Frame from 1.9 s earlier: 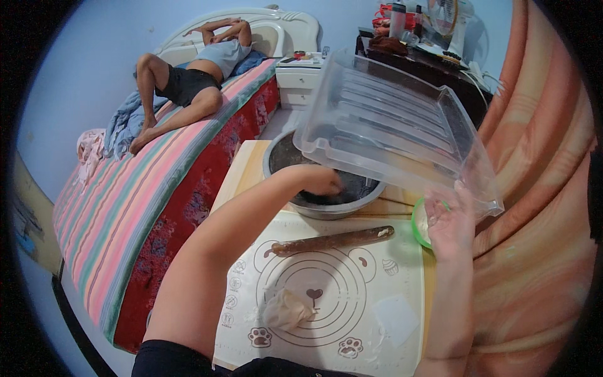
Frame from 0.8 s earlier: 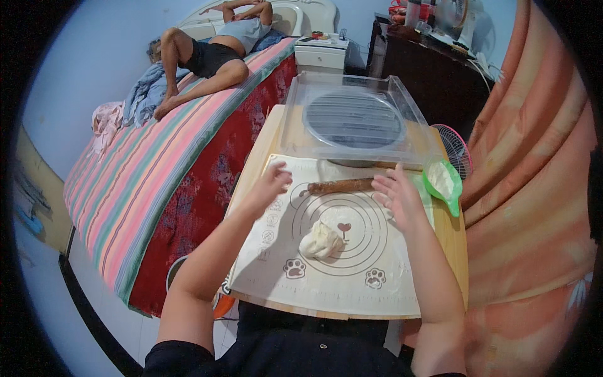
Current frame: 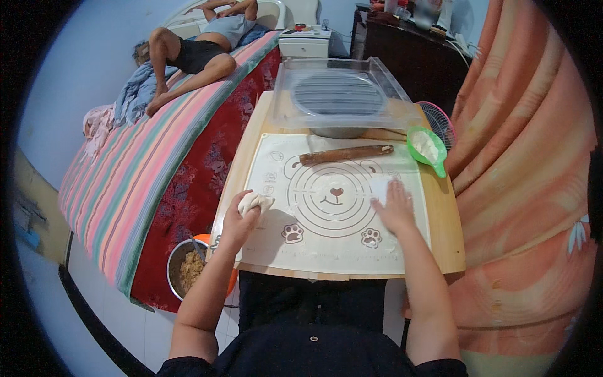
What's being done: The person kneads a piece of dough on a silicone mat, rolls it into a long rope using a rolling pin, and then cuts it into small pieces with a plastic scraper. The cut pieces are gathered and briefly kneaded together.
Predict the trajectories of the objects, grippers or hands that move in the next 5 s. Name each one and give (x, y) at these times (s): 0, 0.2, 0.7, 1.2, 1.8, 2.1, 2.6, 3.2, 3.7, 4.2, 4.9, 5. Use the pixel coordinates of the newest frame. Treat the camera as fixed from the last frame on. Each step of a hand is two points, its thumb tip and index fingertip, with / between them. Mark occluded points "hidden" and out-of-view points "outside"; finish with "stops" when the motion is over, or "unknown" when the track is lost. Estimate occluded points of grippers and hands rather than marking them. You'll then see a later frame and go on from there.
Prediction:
piece of white dough: (253, 203) (247, 205) (259, 205) (321, 211) (344, 217) (344, 199) (334, 231) (335, 211) (335, 201) (337, 203) (345, 196) (335, 194)
left hand: (256, 208)/(252, 192) (250, 209)/(246, 194) (263, 212)/(258, 194) (328, 222)/(321, 188) (342, 230)/(356, 216) (349, 207)/(346, 184) (325, 236)/(332, 217) (331, 220)/(333, 199) (328, 204)/(330, 190) (327, 207)/(327, 192) (341, 207)/(344, 190) (345, 204)/(336, 189)
right hand: (373, 201)/(393, 182) (373, 196)/(391, 176) (298, 250)/(298, 222) (384, 204)/(405, 186) (414, 201)/(419, 187) (379, 216)/(384, 196) (341, 239)/(339, 218) (343, 225)/(345, 199) (342, 211)/(341, 192) (343, 207)/(344, 193) (368, 164)/(347, 153) (359, 161)/(335, 157)

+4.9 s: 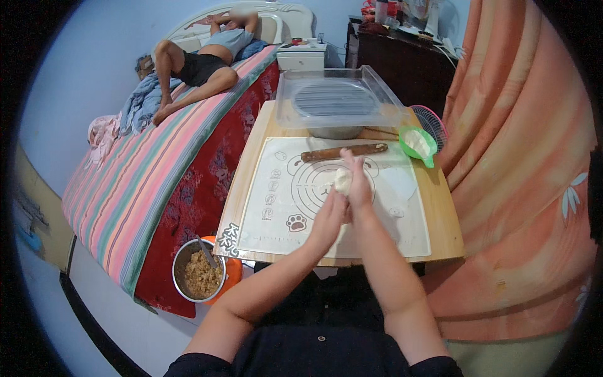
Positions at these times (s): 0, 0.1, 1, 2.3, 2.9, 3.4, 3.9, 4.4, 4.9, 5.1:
piece of white dough: (343, 184) (334, 183) (314, 200) (330, 207) (327, 201) (323, 209) (335, 219) (333, 220) (335, 203) (340, 214)
left hand: (340, 193)/(342, 181) (343, 192)/(334, 182) (302, 162)/(305, 168) (336, 201)/(325, 182) (325, 192)/(318, 184) (277, 216)/(270, 197) (328, 222)/(324, 209) (322, 211)/(318, 208) (326, 199)/(325, 192) (331, 214)/(330, 208)
right hand: (362, 156)/(343, 150) (353, 153)/(332, 154) (320, 218)/(322, 210) (332, 199)/(333, 183) (332, 197)/(332, 188) (338, 213)/(337, 202) (334, 206)/(338, 209) (337, 208)/(341, 210) (337, 191)/(343, 199) (343, 210)/(344, 207)

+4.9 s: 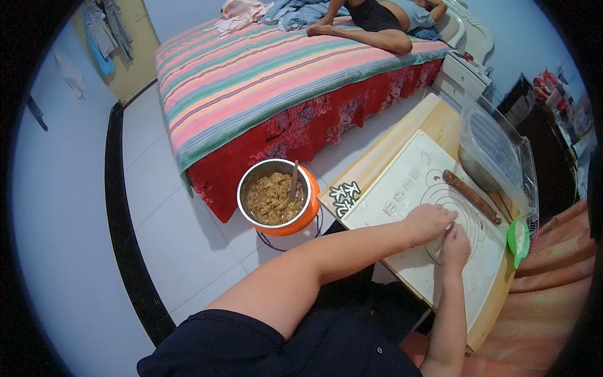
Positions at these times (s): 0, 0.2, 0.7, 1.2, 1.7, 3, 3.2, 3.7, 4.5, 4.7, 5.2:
piece of white dough: (445, 233) (441, 246) (433, 231) (431, 232) (433, 236) (444, 238) (467, 222) (470, 210) (455, 221) (453, 211) (443, 208)
left hand: (442, 225)/(446, 218) (435, 240)/(438, 234) (436, 226)/(431, 220) (431, 225)/(432, 218) (423, 233)/(441, 224) (423, 240)/(448, 216) (467, 239)/(469, 214) (476, 184)/(485, 188) (492, 176)/(483, 191) (488, 160)/(482, 176) (464, 154)/(465, 169)
right hand: (454, 225)/(450, 234) (447, 245)/(449, 243) (445, 226)/(444, 230) (430, 236)/(436, 236) (431, 244)/(442, 231) (449, 245)/(457, 235) (493, 219)/(477, 211) (499, 194)/(478, 174) (434, 228)/(442, 202) (430, 213)/(424, 213) (412, 243)/(411, 237)

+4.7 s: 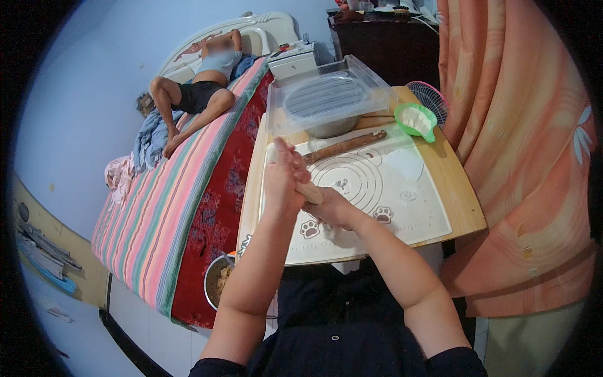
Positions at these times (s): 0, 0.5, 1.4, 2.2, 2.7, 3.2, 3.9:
piece of white dough: (305, 188) (298, 194) (322, 209) (332, 218) (331, 220) (340, 216) (334, 213)
left hand: (275, 138)/(292, 147) (258, 156)/(271, 162) (253, 196)/(262, 202) (349, 217)/(344, 202) (349, 226)/(349, 211) (334, 224)/(332, 214) (293, 221)/(295, 210)
right hand: (296, 207)/(301, 207) (315, 233)/(316, 228) (367, 214)/(375, 204) (348, 205)/(352, 189) (358, 227)/(351, 204) (370, 220)/(372, 204) (389, 210)/(397, 199)

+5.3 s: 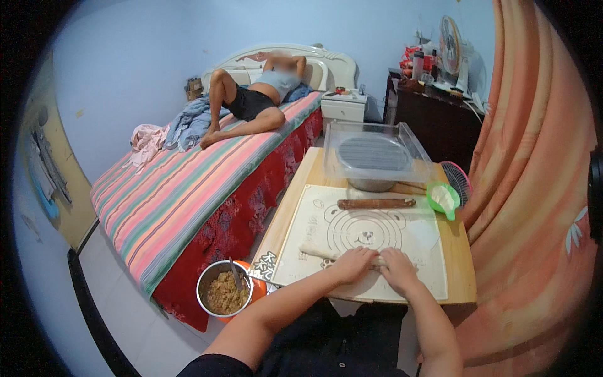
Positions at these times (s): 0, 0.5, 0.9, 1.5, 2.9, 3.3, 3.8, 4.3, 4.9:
piece of white dough: (351, 259) (355, 259) (357, 257) (354, 257) (363, 257) stops
left hand: (371, 268)/(375, 254) (358, 262)/(359, 256) (333, 259)/(337, 251) (298, 248)/(305, 239) (308, 250)/(309, 238) (309, 250)/(309, 238) (309, 250)/(309, 238) (310, 248)/(309, 241) (302, 242)/(305, 235)
right hand: (382, 267)/(382, 255) (391, 269)/(395, 263) (400, 268)/(404, 264) (411, 271)/(411, 265) (418, 269)/(424, 257) (418, 269)/(424, 257) (418, 270)/(423, 257) (422, 269)/(423, 258) (429, 265)/(428, 259)

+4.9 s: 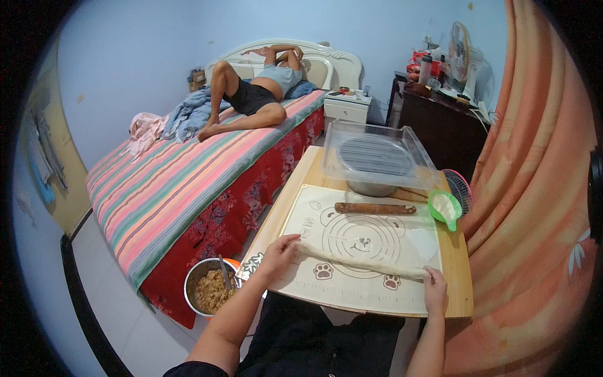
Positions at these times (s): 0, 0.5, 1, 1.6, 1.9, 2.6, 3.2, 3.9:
left hand: (295, 245)/(299, 237) (298, 242)/(301, 239) (291, 220)/(295, 215) (277, 234)/(280, 233) (287, 233)/(288, 229) (391, 292)/(401, 276) (357, 268)/(362, 260) (363, 270)/(365, 250)
right hand: (426, 276)/(425, 269) (420, 276)/(424, 264) (371, 274)/(375, 266) (412, 287)/(417, 278) (413, 288)/(419, 277) (402, 291)/(407, 283) (411, 280)/(415, 280) (381, 271)/(392, 254)

